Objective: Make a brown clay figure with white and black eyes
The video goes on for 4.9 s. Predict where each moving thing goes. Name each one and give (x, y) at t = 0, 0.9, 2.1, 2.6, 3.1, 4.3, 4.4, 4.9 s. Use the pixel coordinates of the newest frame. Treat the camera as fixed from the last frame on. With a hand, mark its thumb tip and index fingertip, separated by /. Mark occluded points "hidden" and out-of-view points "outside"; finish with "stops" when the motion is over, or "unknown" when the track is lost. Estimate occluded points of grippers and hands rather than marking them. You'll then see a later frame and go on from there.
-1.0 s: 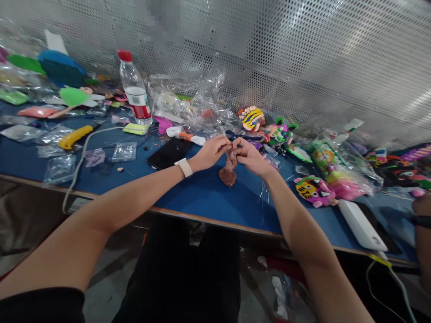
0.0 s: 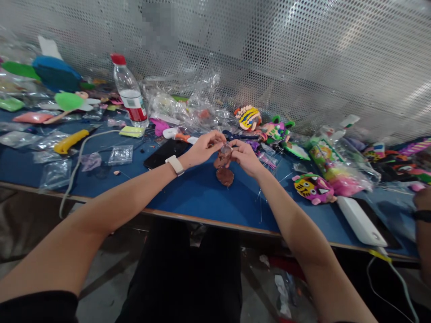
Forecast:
small clear plastic bag: (224, 153) (224, 146) (224, 146) (225, 146) (226, 144) (225, 148) stops
small lump of brown clay: (222, 161) (231, 143) (234, 136) (231, 139) (228, 139) (219, 142) (217, 141) (233, 157)
left hand: (223, 144)/(225, 143) (218, 146)/(220, 138) (226, 144)/(216, 140) (226, 144)/(223, 136) (224, 143)/(228, 135) (223, 145)/(225, 141) stops
right hand: (229, 156)/(228, 149) (240, 144)/(239, 143) (243, 140)/(240, 138) (238, 141)/(237, 141) (229, 147)/(225, 138) (232, 144)/(230, 144) (230, 143)/(229, 145) (227, 146)/(228, 150)

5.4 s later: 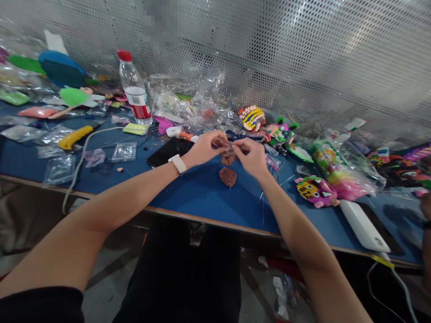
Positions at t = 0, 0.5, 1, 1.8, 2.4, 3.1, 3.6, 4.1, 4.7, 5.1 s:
small clear plastic bag: (228, 153) (227, 152) (227, 154) (235, 155) (232, 156) (228, 146) (226, 142) (226, 145) (230, 148) (233, 148)
small lump of brown clay: (228, 158) (225, 157) (225, 160) (238, 163) (232, 163) (236, 144) (251, 140) stops
left hand: (229, 149)/(226, 144) (225, 145)/(226, 144) (224, 146)/(228, 147) (230, 150)/(229, 151) (228, 151)/(227, 152) (227, 141)/(224, 141) (216, 133)/(215, 133) (223, 139)/(222, 139) (228, 149)/(238, 148) (230, 153)/(236, 144)
right hand: (233, 145)/(231, 147) (232, 145)/(227, 145) (231, 147)/(227, 149) (234, 147)/(233, 146) (236, 146)/(235, 144) (230, 147)/(230, 136) (250, 134)/(248, 132) (250, 136)/(250, 125) (233, 147)/(227, 128) (254, 136)/(244, 135)

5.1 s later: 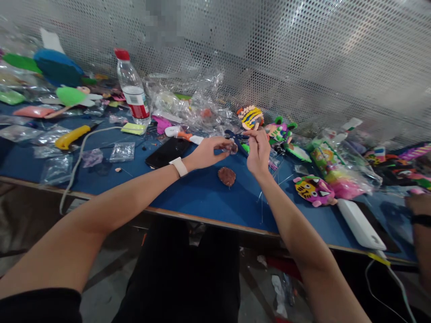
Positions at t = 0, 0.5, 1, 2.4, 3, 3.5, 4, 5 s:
small lump of brown clay: (248, 138) (247, 139) hidden (234, 140) (235, 137) hidden hidden hidden
left hand: (228, 153)/(235, 143) (228, 151)/(235, 140) (227, 157)/(237, 143) (226, 131)/(215, 143) (229, 137)/(215, 140) (230, 133)/(217, 139) (224, 129)/(217, 136) (227, 130)/(216, 137)
right hand: (252, 135)/(243, 135) (241, 137)/(243, 131) (236, 142)/(231, 134) (229, 146)/(228, 144) (238, 139)/(237, 133) (233, 142)/(232, 137) (236, 141)/(236, 137) (232, 142)/(232, 139)

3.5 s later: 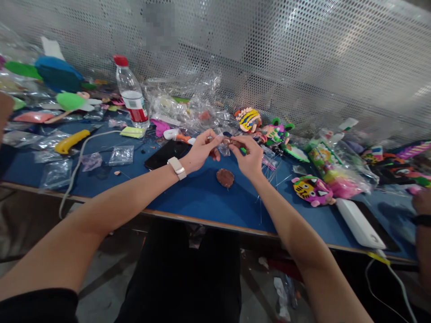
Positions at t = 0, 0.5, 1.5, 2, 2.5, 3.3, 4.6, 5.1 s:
left hand: (227, 136)/(215, 141) (221, 131)/(215, 139) (224, 133)/(214, 140) (225, 140)/(214, 143) (226, 139)/(213, 142) (233, 155)/(221, 157) (232, 143)/(218, 146) (228, 137)/(216, 142)
right hand: (231, 145)/(230, 139) (234, 143)/(234, 139) (230, 144)/(229, 141) (230, 145)/(228, 140) (232, 143)/(236, 139) (245, 141)/(235, 130) (232, 142)/(233, 137) (234, 144)/(231, 143)

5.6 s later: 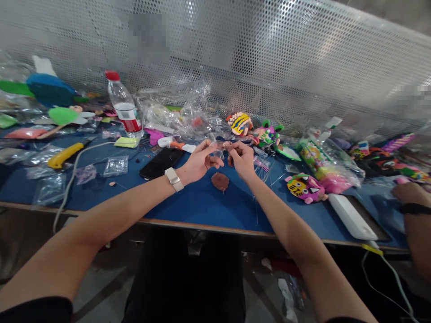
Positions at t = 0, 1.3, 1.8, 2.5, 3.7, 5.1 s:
left hand: (222, 142)/(211, 149) (224, 147)/(214, 153) (223, 144)/(218, 152) (223, 144)/(213, 151) (213, 139)/(206, 147) (226, 157)/(217, 157)
right hand: (227, 146)/(230, 152) (239, 139)/(224, 141) (222, 155)/(215, 142) (248, 139)/(232, 137) (226, 149)/(226, 146) (228, 147)/(224, 144)

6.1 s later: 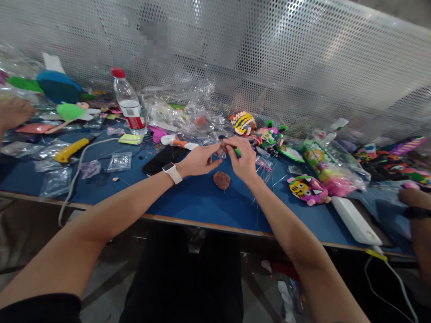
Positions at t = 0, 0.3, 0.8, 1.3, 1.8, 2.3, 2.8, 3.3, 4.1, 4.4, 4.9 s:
small clear plastic bag: (222, 151) (224, 146) (225, 147) (227, 147) (230, 154) (235, 154) (230, 155) (222, 150) (221, 151) (221, 152) (217, 151)
small lump of brown clay: (240, 140) (241, 140) hidden hidden hidden (243, 144) (236, 143) (240, 146) (240, 146) (240, 148) (233, 152)
left hand: (223, 163)/(221, 157) (222, 158)/(220, 159) (223, 160)/(221, 160) (222, 161)/(223, 158) (220, 165)/(221, 166) (229, 165)/(232, 162) (229, 153)/(224, 160) (220, 147)/(219, 147) (225, 145)/(210, 150) (226, 148)/(209, 152) (221, 139)/(211, 147)
right hand: (229, 145)/(222, 143) (244, 140)/(236, 133) (240, 142)/(232, 137) (240, 143)/(232, 138) (233, 145)/(223, 155) (250, 135)/(242, 141) (243, 138)/(235, 141) (226, 149)/(235, 140) (225, 151)/(234, 142) (223, 152)/(234, 142) (218, 156)/(228, 146)

